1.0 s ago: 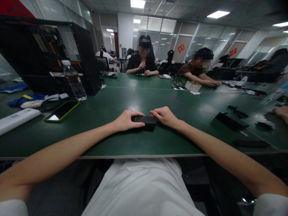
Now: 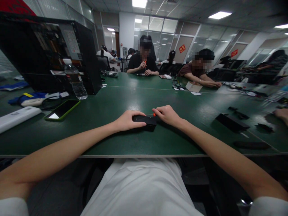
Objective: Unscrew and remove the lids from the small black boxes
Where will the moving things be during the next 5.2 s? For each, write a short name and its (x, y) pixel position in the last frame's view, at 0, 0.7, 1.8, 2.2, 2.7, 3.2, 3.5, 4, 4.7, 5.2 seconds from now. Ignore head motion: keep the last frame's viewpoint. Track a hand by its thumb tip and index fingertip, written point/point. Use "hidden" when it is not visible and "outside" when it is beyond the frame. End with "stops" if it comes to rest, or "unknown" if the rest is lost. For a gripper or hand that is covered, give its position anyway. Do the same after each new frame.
orange and black screwdriver: (155, 115) (157, 115) (168, 130) stops
left hand: (147, 125)/(147, 118) (146, 125)/(147, 118) (141, 126)/(143, 118) (136, 126)/(141, 117) (136, 125)/(141, 117) stops
right hand: (152, 110)/(156, 117) (154, 111)/(158, 115) (149, 124)/(147, 119) stops

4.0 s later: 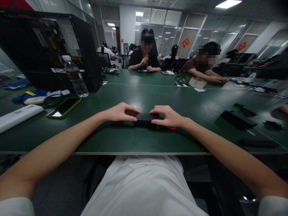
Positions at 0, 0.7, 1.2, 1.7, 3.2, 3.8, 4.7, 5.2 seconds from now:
small black box: (146, 121) (147, 121) (146, 121) (147, 121) (146, 121) (147, 122) (146, 122) (209, 96)
flat black box lid: (146, 116) (146, 117) (146, 117) (146, 117) (146, 117) (145, 116) (135, 104) (146, 112)
left hand: (136, 121)/(141, 115) (136, 121)/(141, 114) (136, 121)/(141, 114) (136, 121)/(141, 114) (144, 124)/(146, 115) (145, 120)/(145, 116) (136, 100)/(133, 106) (146, 113)/(145, 117)
right hand: (151, 123)/(150, 117) (151, 123)/(149, 117) (151, 123)/(149, 117) (151, 123)/(149, 117) (151, 122)/(149, 117) (151, 122)/(149, 117) (147, 123)/(142, 114) (205, 94)/(212, 90)

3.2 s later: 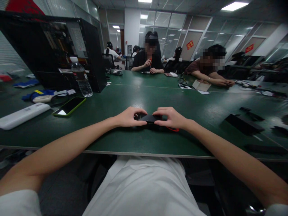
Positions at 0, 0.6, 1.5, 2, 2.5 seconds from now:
small black box: (149, 122) (150, 122) (149, 123) (213, 98) (221, 108)
flat black box lid: (148, 118) (148, 117) (139, 105) (149, 113) (149, 113)
left hand: (147, 125)/(148, 116) (148, 121)/(148, 117) (139, 100)/(136, 107) (149, 114)/(147, 118) (148, 116)/(148, 119)
right hand: (154, 123)/(151, 118) (154, 123)/(151, 118) (150, 124)/(145, 115) (209, 97)/(216, 93) (216, 106)/(221, 105)

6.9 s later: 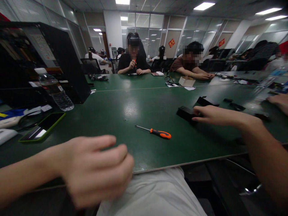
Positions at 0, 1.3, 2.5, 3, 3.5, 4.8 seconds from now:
orange and black screwdriver: (155, 132) (155, 132) (155, 132) (153, 133) (161, 98) (146, 104)
small black box: (188, 115) (136, 125) (137, 127) (137, 127) (138, 128) (139, 130)
left hand: (124, 156)/(133, 157) (138, 127)/(138, 118) (138, 128)/(139, 120) (139, 127)/(139, 122) (141, 128)/(141, 123) (142, 130)/(142, 124)
right hand: (192, 119)/(196, 118) (173, 155)/(167, 147) unknown

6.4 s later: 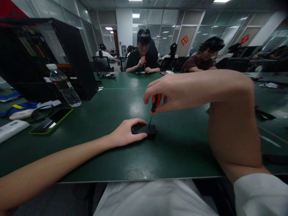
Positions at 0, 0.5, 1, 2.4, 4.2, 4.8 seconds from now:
orange and black screwdriver: (154, 107) (154, 107) (147, 113) (142, 109) hidden (181, 126)
left hand: (147, 135)/(147, 125) (147, 136)/(146, 126) (147, 136)/(146, 127) (143, 128)/(145, 130) (152, 141)/(150, 131) (151, 141)/(149, 131)
right hand: (157, 110)/(148, 107) (154, 105)/(150, 107) (146, 112)/(143, 116) (140, 116)/(138, 113) unknown

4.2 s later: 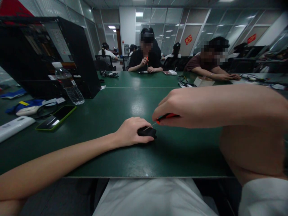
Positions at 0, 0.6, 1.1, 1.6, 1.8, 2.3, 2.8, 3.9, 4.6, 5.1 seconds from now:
orange and black screwdriver: hidden (184, 125) (181, 126) (179, 127) (179, 126) (176, 127) (171, 128) (173, 126) (161, 128) hidden
left hand: (153, 140)/(152, 130) (153, 140)/(151, 130) (154, 139)/(151, 129) (154, 139)/(151, 129) (154, 139)/(152, 129) (154, 140)/(152, 129) (154, 140)/(153, 128) (149, 135)/(149, 127) (150, 138)/(150, 128) (137, 134)/(141, 124)

